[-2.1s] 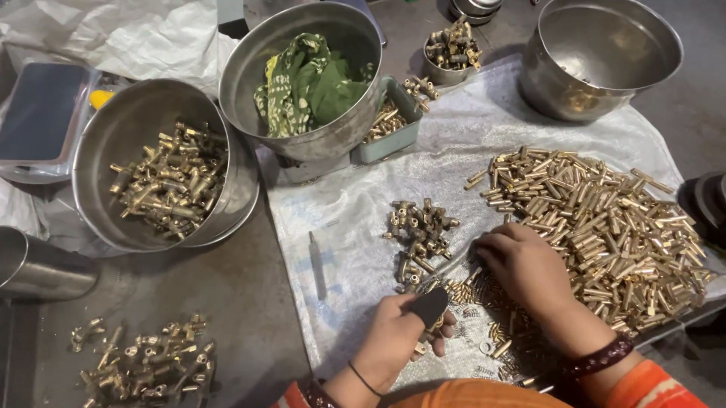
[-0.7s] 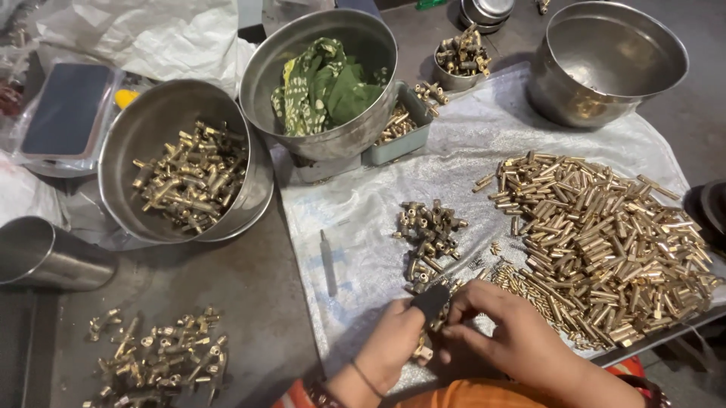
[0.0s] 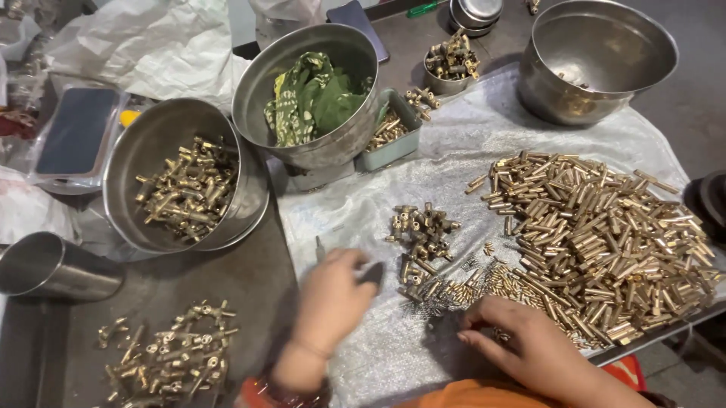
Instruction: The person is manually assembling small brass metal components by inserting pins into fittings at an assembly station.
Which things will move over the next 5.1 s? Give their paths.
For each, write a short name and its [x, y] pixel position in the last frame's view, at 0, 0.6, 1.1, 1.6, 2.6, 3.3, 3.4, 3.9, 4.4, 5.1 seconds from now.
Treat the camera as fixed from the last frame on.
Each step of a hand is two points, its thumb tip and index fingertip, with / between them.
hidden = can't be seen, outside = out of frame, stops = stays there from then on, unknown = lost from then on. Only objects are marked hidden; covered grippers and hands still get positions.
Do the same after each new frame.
brass valve fitting: hidden [406, 284] [454, 313] [444, 318] [444, 317] [440, 316] [440, 316] [439, 318] [438, 323] [436, 331]
brass pin: hidden hidden hidden hidden hidden [466, 280] [455, 295] [443, 310] hidden hidden
left hand: [369, 278]/[367, 263] [407, 304]/[429, 281] [457, 336]/[466, 311] [441, 340]/[460, 321] [442, 340]/[463, 320] [439, 337]/[458, 321] [437, 338]/[458, 320] [445, 342]/[453, 332] [443, 319]/[452, 336] [439, 313]/[449, 327]
right hand: [467, 340]/[468, 325] [492, 266]/[482, 249] [481, 260]/[484, 246] [472, 279]/[469, 265] [477, 277]/[479, 253] [479, 282]/[467, 272] [467, 288]/[454, 280] [456, 312]/[449, 300] [454, 324]/[445, 303] [489, 266]/[490, 252]

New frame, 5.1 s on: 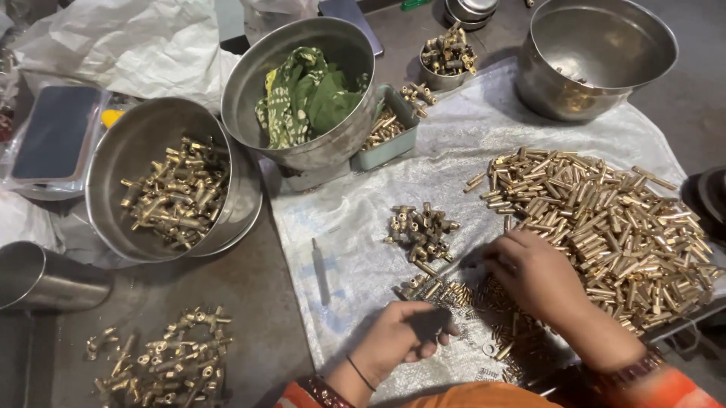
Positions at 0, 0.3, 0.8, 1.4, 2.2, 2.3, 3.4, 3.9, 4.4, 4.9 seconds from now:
brass valve fitting: [437, 337] [422, 318] [424, 322] [429, 329] [433, 322] hidden hidden hidden hidden hidden
left hand: [440, 317]/[450, 332] [414, 292]/[429, 306] [417, 294]/[428, 307] [422, 300]/[441, 310] [428, 300]/[444, 321] [436, 306]/[441, 332] [438, 314]/[452, 314] [436, 326]/[453, 317] stops
right hand: [491, 270]/[492, 255] [458, 327]/[449, 309] [442, 319]/[439, 303] [447, 329]/[446, 314] [445, 278]/[446, 259] [445, 269]/[443, 243] [469, 307]/[462, 279] [471, 307]/[468, 289] [477, 314]/[471, 294] [476, 314]/[469, 292]

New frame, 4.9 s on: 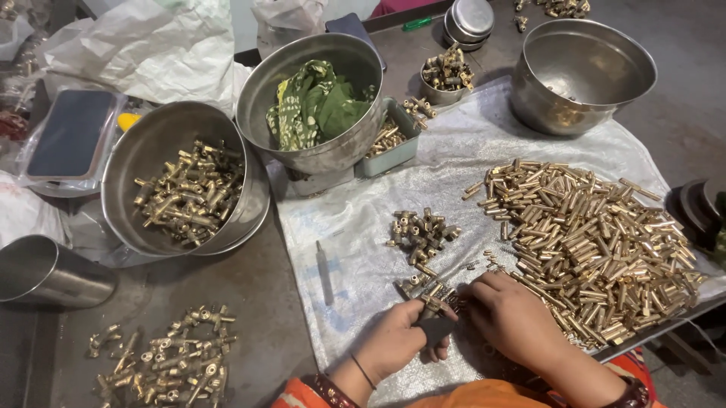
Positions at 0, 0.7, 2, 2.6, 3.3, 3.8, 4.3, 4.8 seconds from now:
brass valve fitting: [434, 306] [434, 314] [433, 317] stops
left hand: [437, 325]/[451, 318] [436, 334]/[452, 320] [436, 335]/[452, 324] [437, 337]/[453, 325] [443, 337]/[453, 330] [439, 337]/[453, 328] [438, 338]/[455, 324] [435, 341]/[456, 323]
right hand: [473, 313]/[466, 292] [460, 316]/[453, 309] stops

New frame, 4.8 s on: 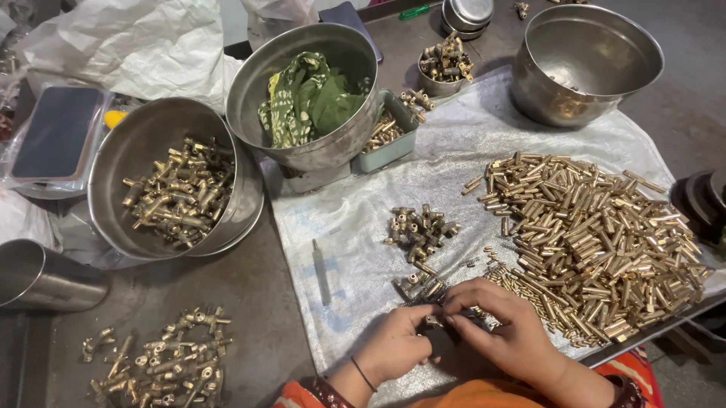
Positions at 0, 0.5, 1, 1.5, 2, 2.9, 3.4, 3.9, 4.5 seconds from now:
right hand: [457, 322]/[454, 311] [451, 326]/[449, 317] [484, 283]/[486, 263] [530, 274]/[526, 259] [475, 334]/[452, 303] [456, 316]/[459, 313] stops

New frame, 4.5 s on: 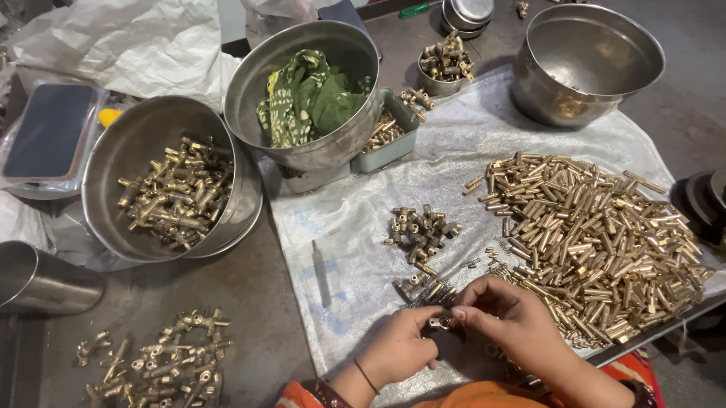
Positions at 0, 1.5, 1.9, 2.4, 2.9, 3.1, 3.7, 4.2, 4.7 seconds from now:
brass valve fitting: [440, 323] [444, 325] [444, 325] [432, 347] [428, 349] [422, 322] [421, 331] [372, 321] hidden
left hand: [437, 343]/[457, 328] [440, 345]/[459, 326] [444, 345]/[461, 331] [448, 322]/[459, 339] [447, 325]/[457, 331] [423, 293]/[439, 320] [418, 298]/[435, 304] [375, 279]/[389, 304] [418, 312]/[429, 286]
right hand: [461, 315]/[462, 310] [471, 307]/[463, 296] [466, 311]/[460, 301] [503, 272]/[495, 256] [489, 260]/[495, 246] [482, 285]/[470, 270] [441, 320]/[442, 307] [431, 289]/[428, 269] [458, 259]/[455, 245]

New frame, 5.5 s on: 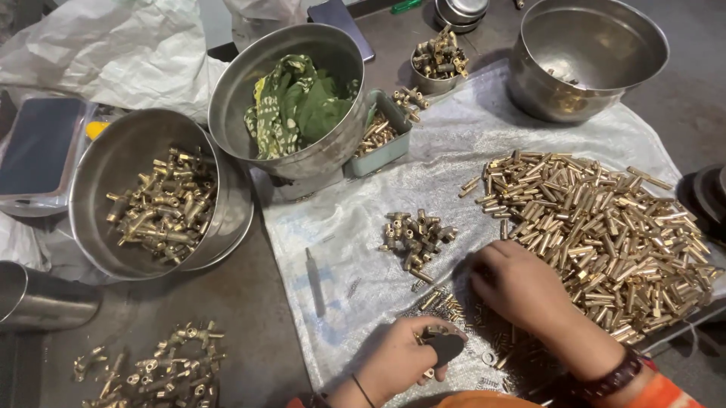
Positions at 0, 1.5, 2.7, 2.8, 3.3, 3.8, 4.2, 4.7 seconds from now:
brass valve fitting: [432, 334] [438, 326] [418, 307] [399, 288] [430, 283] [419, 324] [417, 318] [430, 324]
brass pin: hidden hidden [453, 252] [462, 252] [440, 273] hidden hidden hidden
left hand: [452, 345]/[459, 340] [446, 341]/[455, 327] [430, 322]/[443, 304] [414, 301]/[425, 285] [437, 296]/[445, 279] [437, 299]/[448, 295] [423, 286]/[438, 296] [435, 289]/[449, 298]
right hand: [474, 282]/[476, 259] [464, 325]/[459, 313] [459, 265]/[463, 258] [477, 255]/[471, 243] [451, 273]/[442, 262] [447, 291]/[440, 275] [503, 295]/[497, 287] [508, 277]/[495, 261]

